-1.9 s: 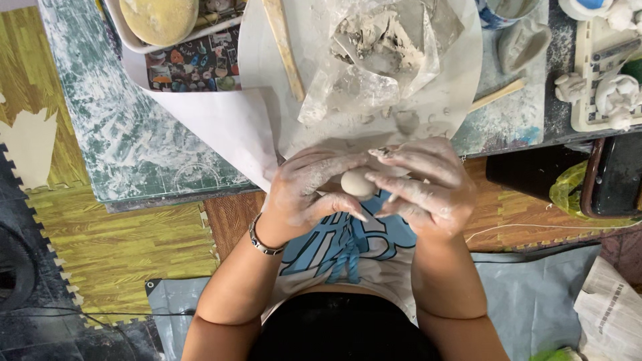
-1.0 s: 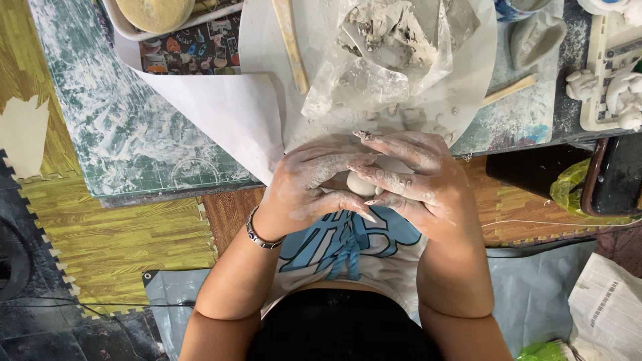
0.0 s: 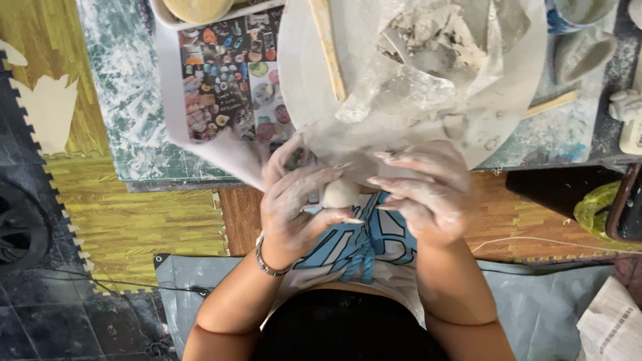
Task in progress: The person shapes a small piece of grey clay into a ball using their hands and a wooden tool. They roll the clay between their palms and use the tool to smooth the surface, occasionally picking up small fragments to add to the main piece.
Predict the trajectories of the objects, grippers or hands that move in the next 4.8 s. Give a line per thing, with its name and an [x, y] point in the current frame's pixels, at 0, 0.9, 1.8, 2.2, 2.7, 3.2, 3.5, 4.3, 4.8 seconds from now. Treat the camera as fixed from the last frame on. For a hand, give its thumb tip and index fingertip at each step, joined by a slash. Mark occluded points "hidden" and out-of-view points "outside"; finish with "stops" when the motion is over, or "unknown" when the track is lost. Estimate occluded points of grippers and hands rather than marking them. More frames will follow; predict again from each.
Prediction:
grey clay ball: [341, 194] [281, 207] [314, 204] [371, 187] [395, 192] [396, 187] [387, 173] hidden hidden
printed picture sheet: [229, 92] [237, 119] [233, 90] stops
left hand: [354, 223]/[336, 173] [292, 231]/[279, 192] [322, 239]/[313, 183] [374, 222]/[377, 158] [389, 223]/[403, 168] [397, 222]/[404, 157] [390, 201]/[389, 147] [392, 191]/[408, 169] [390, 192]/[404, 171]
right hand: [381, 196]/[388, 179] [404, 173]/[418, 159] [409, 175]/[425, 161] [415, 208]/[435, 173] [395, 224]/[406, 176] [405, 210]/[416, 178] [415, 188]/[432, 168] [408, 197]/[414, 177] [407, 197]/[408, 179]

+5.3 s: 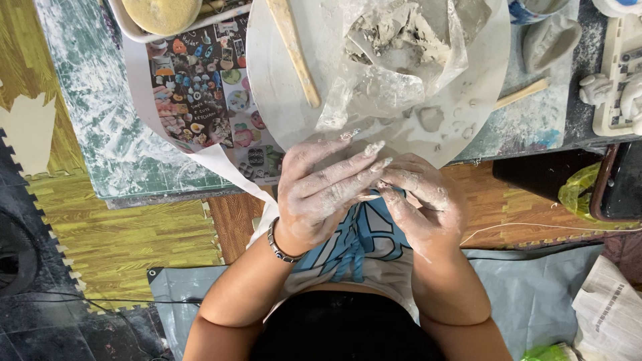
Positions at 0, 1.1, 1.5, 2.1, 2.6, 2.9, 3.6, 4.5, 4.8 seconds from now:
left hand: [367, 195]/[375, 168] [375, 188]/[372, 179] [378, 202]/[375, 185] [369, 191]/[371, 185] [334, 175]/[339, 177] [338, 184]/[341, 186] [340, 183]/[341, 179] [342, 186]/[342, 177] [349, 193]/[348, 178]
right hand: [385, 193]/[387, 174] [375, 188]/[377, 172] [380, 202]/[394, 164] [370, 194]/[381, 178] [422, 156]/[484, 147] [433, 145]/[499, 132] [425, 157]/[462, 113] [431, 128]/[448, 106] [451, 122]/[469, 107]

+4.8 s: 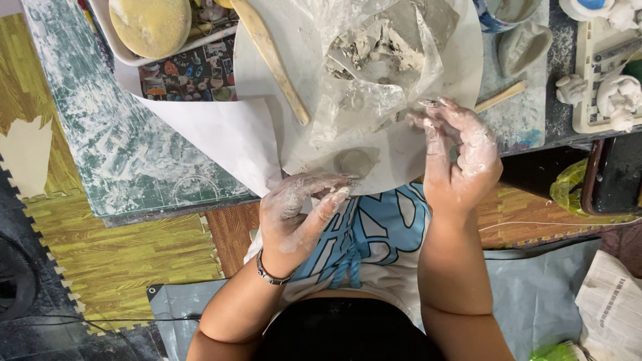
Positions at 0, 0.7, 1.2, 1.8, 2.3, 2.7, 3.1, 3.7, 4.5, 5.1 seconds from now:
small clay fragment: [415, 117] hidden hidden hidden [323, 225] hidden hidden hidden hidden hidden
left hand: [338, 197]/[338, 182] [308, 191]/[344, 193] [345, 208]/[352, 206] [345, 208]/[354, 218] [277, 197]/[330, 140] outside/[382, 283] outside/[355, 243] [424, 261]/[433, 239] [364, 214]/[367, 210] [358, 231]/[362, 228]
right hand: [433, 124]/[448, 109] [418, 158]/[423, 143] [351, 223]/[350, 196] [341, 226]/[348, 202] [348, 267]/[346, 238] outside/[387, 304] outside/[404, 308] [565, 212]/[553, 109] [448, 211]/[436, 146] [363, 246]/[363, 218]

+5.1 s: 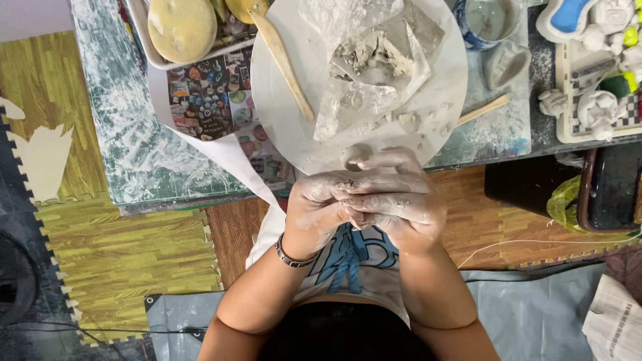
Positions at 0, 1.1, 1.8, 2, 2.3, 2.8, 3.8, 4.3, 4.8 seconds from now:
left hand: [351, 213]/[354, 213] [361, 232]/[388, 201] [349, 229]/[369, 207] [329, 215]/[356, 203] [329, 202]/[351, 199] [326, 193]/[342, 195] [366, 227]/[366, 174] [394, 229]/[400, 201] [343, 186]/[361, 194]
right hand: [354, 223]/[354, 197] [362, 255]/[366, 218] [418, 263]/[411, 223] [440, 246]/[412, 222] [438, 227]/[411, 209] [445, 204]/[417, 198] [422, 187]/[390, 192] [403, 207]/[371, 165] [460, 202]/[422, 181]

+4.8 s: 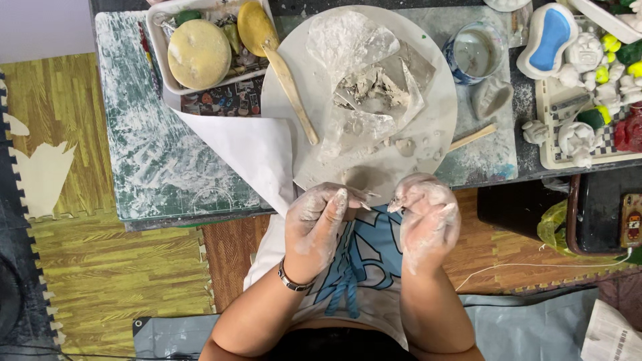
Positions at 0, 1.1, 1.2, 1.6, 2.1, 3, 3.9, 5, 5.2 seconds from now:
grey clay ball: [358, 178] [358, 178] [358, 178] [356, 182] [357, 189] [361, 214] [357, 202] [361, 193] [361, 193]
left hand: [342, 196]/[358, 204] [354, 232]/[368, 214] [367, 250]/[371, 218] [358, 215]/[351, 168] [365, 215]/[356, 174] [358, 239]/[369, 196] [356, 220]/[366, 186] [362, 210]/[367, 177] [363, 208]/[366, 175]
right hand: [448, 211]/[414, 193] [365, 226]/[377, 201] [368, 227]/[378, 205] [402, 207]/[413, 189] [388, 214]/[404, 195] [369, 238]/[367, 207] [372, 263]/[388, 212] [376, 257]/[385, 189] [376, 256]/[397, 190]

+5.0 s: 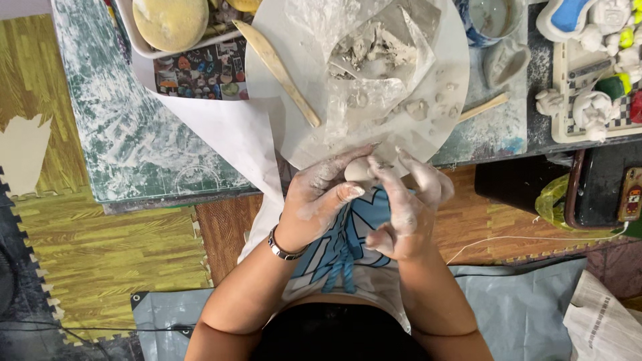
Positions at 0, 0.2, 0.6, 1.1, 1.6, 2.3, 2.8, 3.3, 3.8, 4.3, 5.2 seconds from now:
grey clay ball: [360, 171] [360, 172] [359, 172] [359, 178] [355, 170] [348, 176] [354, 169] [338, 165] [338, 165] [332, 159] [341, 200]
left hand: [360, 190]/[365, 154] [361, 188]/[365, 152] [360, 190]/[363, 155] [355, 195]/[364, 160] [361, 196]/[354, 148] [354, 200]/[352, 152] [356, 196]/[353, 150] [342, 190]/[336, 139] [345, 208]/[323, 141] [348, 178]/[334, 139] [363, 237]/[336, 178]
right hand: [373, 240]/[385, 168] [373, 238]/[398, 168] [398, 228]/[442, 159] [401, 218]/[449, 164] [427, 212]/[474, 154] [351, 238]/[374, 169] [403, 205]/[458, 157] [386, 188]/[398, 144] [380, 191]/[386, 149] [383, 195]/[385, 155] [344, 221]/[377, 185]

